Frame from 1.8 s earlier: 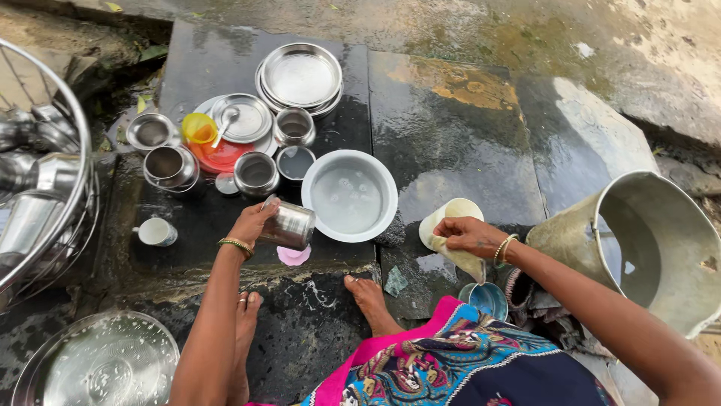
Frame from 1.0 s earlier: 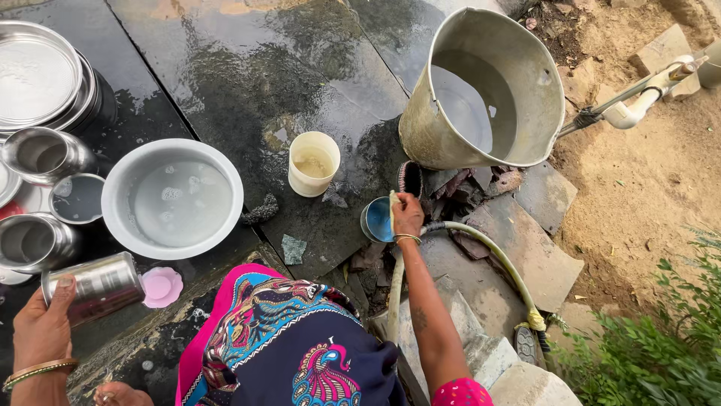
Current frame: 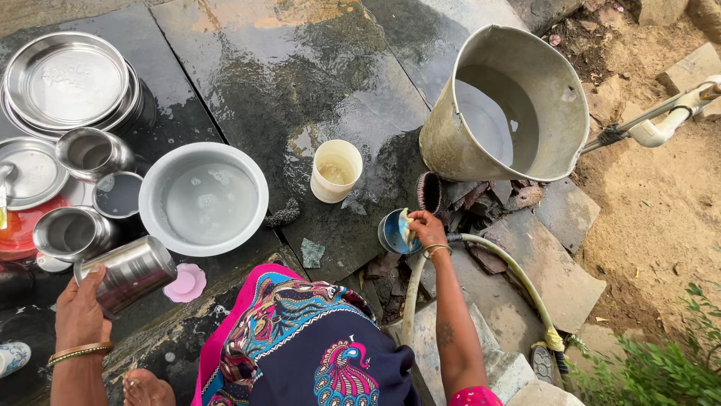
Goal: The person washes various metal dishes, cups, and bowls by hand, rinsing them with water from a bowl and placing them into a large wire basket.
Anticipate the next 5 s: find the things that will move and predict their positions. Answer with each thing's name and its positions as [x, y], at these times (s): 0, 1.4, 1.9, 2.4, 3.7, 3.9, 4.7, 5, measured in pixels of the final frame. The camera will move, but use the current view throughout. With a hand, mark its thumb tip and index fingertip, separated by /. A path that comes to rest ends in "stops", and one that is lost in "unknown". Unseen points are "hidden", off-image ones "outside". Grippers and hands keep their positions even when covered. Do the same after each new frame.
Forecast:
wide ribbed steel canister: [127, 274] [95, 298] [96, 304] [87, 298] [98, 321] [88, 306] [62, 311] [62, 310]
pale yellow scrubbing cloth: [406, 227] hidden [52, 324] [43, 314] [56, 301] [47, 305] [117, 274] [112, 275]
left hand: [100, 269]/[106, 266] [19, 295]/[99, 273] outside/[86, 298] outside/[73, 281] outside/[80, 287] outside/[87, 283] [97, 297]/[74, 293] [85, 294]/[69, 293]
right hand: [410, 228]/[409, 220] [58, 320]/[51, 305] [58, 372]/[14, 342] [60, 358]/[12, 311] [42, 354]/[73, 298] [59, 359]/[14, 308] [124, 251]/[93, 260] [126, 253]/[96, 259]

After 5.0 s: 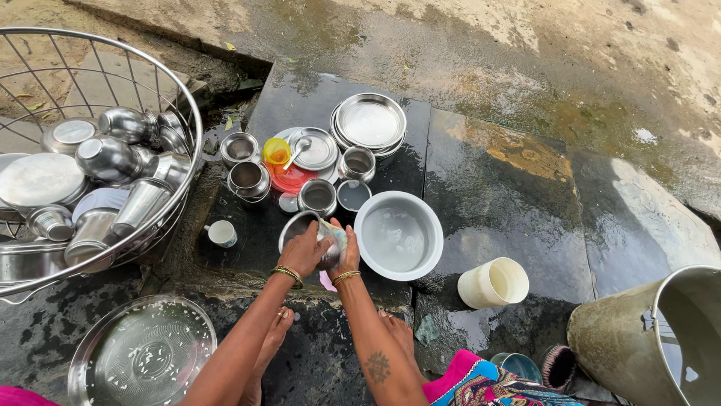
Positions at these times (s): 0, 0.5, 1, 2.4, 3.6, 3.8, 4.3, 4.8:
wide ribbed steel canister: [309, 238] [310, 251] [313, 259] [328, 253] [315, 257] [304, 251] [310, 256] [314, 254]
pale yellow scrubbing cloth: [332, 236] [314, 233] [307, 232] [318, 274] [303, 274] [305, 275] [297, 262] hidden
left hand: [330, 237]/[315, 231] [294, 209]/[295, 231] [287, 213]/[306, 220] [310, 236]/[324, 233] [298, 229]/[317, 231] [285, 226]/[306, 228] [296, 228]/[318, 233] [299, 228]/[313, 236]
right hand: [350, 227]/[331, 220] [309, 236]/[312, 225] [295, 248]/[314, 213] [302, 270]/[307, 266] [304, 272]/[308, 260] [310, 278]/[305, 255] [301, 288]/[300, 254] [295, 284]/[302, 250]

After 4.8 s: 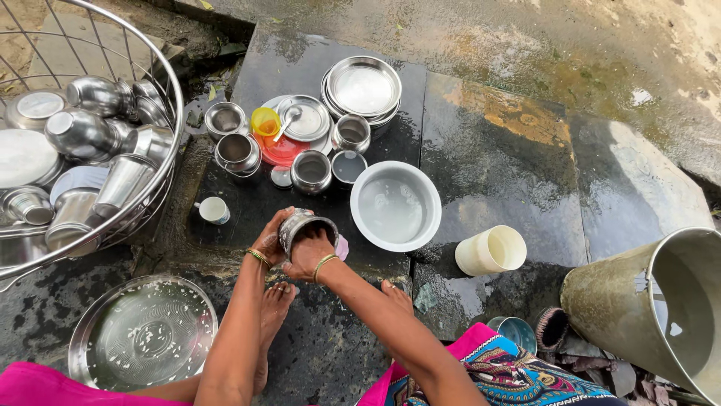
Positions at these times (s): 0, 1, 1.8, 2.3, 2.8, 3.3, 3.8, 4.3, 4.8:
wide ribbed steel canister: [306, 235] [300, 226] [298, 236] [300, 224] [279, 218] [279, 218] [279, 218] [279, 218] [278, 209]
pale yellow scrubbing cloth: hidden hidden hidden [284, 231] [276, 232] [331, 228] [336, 249] [342, 273] [344, 267]
wide-rimmed aluminium pot: [395, 206] [395, 206] [395, 206] [395, 206] [394, 198] [416, 202] stops
smooth steel cup: [348, 169] [348, 169] [348, 169] [348, 169] [348, 169] [348, 169] [352, 167] [345, 184] [333, 218]
left hand: [289, 208]/[305, 215] [284, 196]/[298, 201] [287, 209]/[296, 220] [274, 205]/[283, 220] [349, 196]/[344, 182] [380, 225]/[367, 207] [356, 188]/[353, 177] [347, 206]/[350, 202] [308, 225]/[301, 204]
right hand: [288, 266]/[294, 230] [301, 254]/[300, 231] [288, 257]/[295, 241] [293, 250]/[290, 240] [286, 245]/[283, 228] [335, 225]/[339, 228] [340, 234]/[332, 241] [336, 253]/[352, 245] [345, 235]/[348, 230]

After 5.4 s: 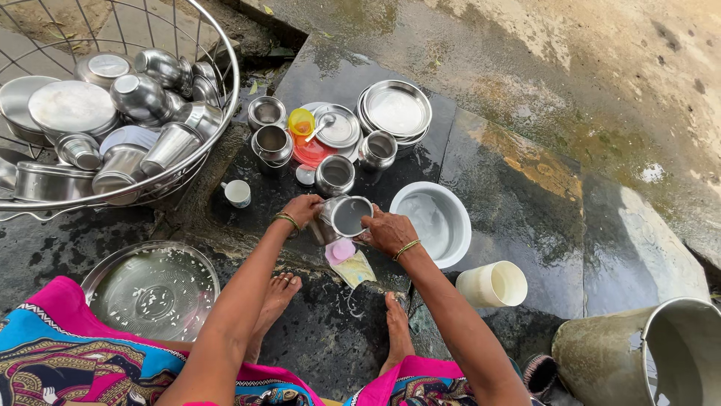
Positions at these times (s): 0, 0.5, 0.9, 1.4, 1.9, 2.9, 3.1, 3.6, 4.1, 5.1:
wide ribbed steel canister: [327, 221] [325, 216] [315, 210] [336, 230] [301, 198] [275, 203] stops
pale yellow scrubbing cloth: [355, 268] [355, 268] [355, 268] [355, 268] [355, 268] [355, 268] [358, 262] [376, 220] [374, 235] [353, 241]
smooth steel cup: [351, 218] [359, 221] [361, 227] [377, 232] [348, 231] [338, 212] [333, 215] [332, 225] [343, 231] [342, 234]
left hand: [321, 206]/[325, 203] [313, 195]/[313, 204] [330, 233]/[329, 225] [327, 218]/[331, 216] [308, 220]/[309, 212] [338, 206]/[318, 202] [321, 200]/[322, 198] [313, 207]/[328, 208] [332, 205]/[347, 207] [331, 208]/[344, 215]
right hand: [362, 238]/[367, 225] [360, 244]/[373, 227] [362, 240]/[373, 228] [373, 245]/[387, 233] [339, 225]/[358, 219] [358, 238]/[360, 233] [338, 282]/[345, 267] [390, 220]/[384, 218] [340, 267]/[338, 240] [330, 261]/[326, 243]

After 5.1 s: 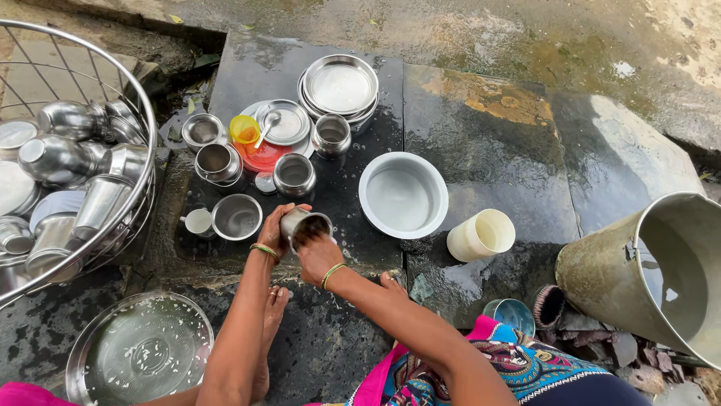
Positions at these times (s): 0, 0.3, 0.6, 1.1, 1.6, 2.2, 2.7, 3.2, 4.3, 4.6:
pale yellow scrubbing cloth: [315, 235] [313, 238] [311, 242] [308, 247] [302, 249] [294, 252] hidden hidden hidden [330, 186]
smooth steel cup: [305, 229] [302, 227] [300, 223] [316, 224] [314, 224] [312, 229] [314, 225] [320, 224] [311, 230] [336, 232]
left hand: [290, 205]/[307, 207] [284, 201]/[302, 202] [282, 199]/[299, 198] [301, 202]/[313, 205] [301, 204]/[314, 202] [303, 206]/[311, 207] [302, 198]/[314, 198] [302, 204]/[312, 203] [302, 207]/[310, 195] [318, 213]/[315, 225]
right hand: [307, 257]/[298, 241] [300, 257]/[294, 237] [293, 251]/[292, 234] [306, 253]/[305, 237] [299, 244]/[301, 236] [307, 248]/[304, 234] [298, 245]/[300, 236] [304, 247]/[302, 233] [313, 222]/[313, 217] [326, 194]/[330, 187]

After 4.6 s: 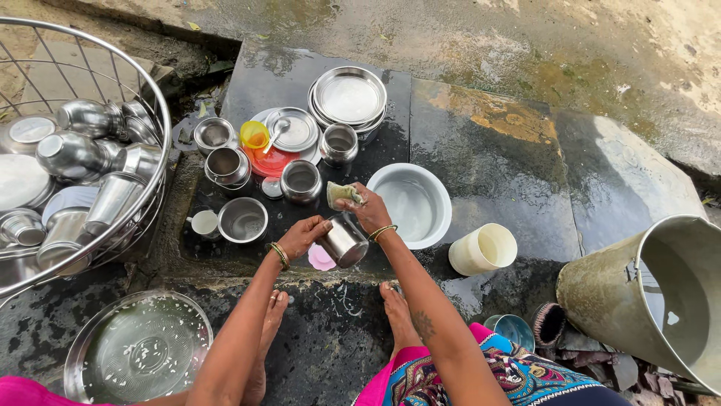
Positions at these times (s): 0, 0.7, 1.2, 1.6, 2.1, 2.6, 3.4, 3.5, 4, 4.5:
pale yellow scrubbing cloth: [341, 195] [309, 219] [299, 220] [312, 209] [317, 213] [350, 214] [342, 204] [328, 210] [342, 206] [332, 215]
smooth steel cup: [342, 240] [313, 229] [307, 233] [316, 238] [329, 232] [323, 208] [320, 208] [322, 209] [324, 223] [335, 239]
left hand: [326, 221]/[322, 232] [288, 193]/[315, 207] [274, 193]/[308, 207] [273, 193]/[319, 207] [280, 197]/[319, 221] [310, 194]/[319, 199] [297, 193]/[312, 196] [298, 192]/[314, 204] [296, 190]/[317, 205] [315, 203]/[336, 219]
right hand: [335, 203]/[339, 196] [308, 237]/[322, 201] [301, 228]/[306, 196] [294, 236]/[307, 208] [297, 238]/[322, 206] [343, 201]/[339, 195] [330, 191]/[326, 183] [324, 196]/[330, 183] [307, 233]/[313, 195] [317, 231]/[329, 210]

